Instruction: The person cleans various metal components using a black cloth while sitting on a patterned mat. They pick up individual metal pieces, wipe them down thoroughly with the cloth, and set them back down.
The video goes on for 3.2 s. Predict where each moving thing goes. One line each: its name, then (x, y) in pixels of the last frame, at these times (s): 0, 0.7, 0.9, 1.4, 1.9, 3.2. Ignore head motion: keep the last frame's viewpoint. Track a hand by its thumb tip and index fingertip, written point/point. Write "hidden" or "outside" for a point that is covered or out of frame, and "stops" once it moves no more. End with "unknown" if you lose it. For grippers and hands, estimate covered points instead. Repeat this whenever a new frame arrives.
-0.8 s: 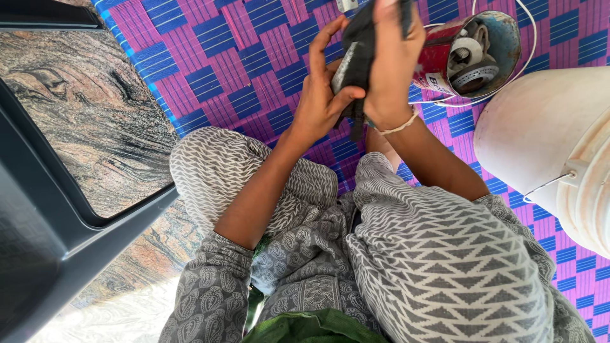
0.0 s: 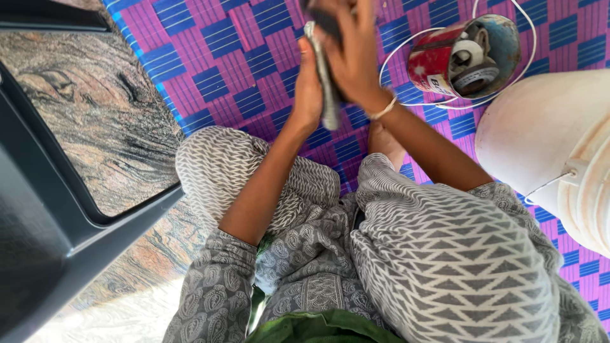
black cloth: (327, 29) (345, 91) (414, 35) outside (423, 18) (312, 54)
flat silver metal plate: (322, 74) (318, 36) hidden hidden hidden hidden
long silver metal bracket: outside outside outside outside outside (297, 11)
left hand: (301, 48)/(333, 42) (279, 30)/(302, 17) (283, 17)/(302, 7) (291, 17)/(305, 12) (291, 15)/(304, 11) (278, 31)/(316, 32)
right hand: (314, 34)/(319, 6) (351, 82)/(357, 69) (377, 110)/(382, 108) (379, 80)/(387, 80) (353, 4)/outside (302, 94)/(310, 47)

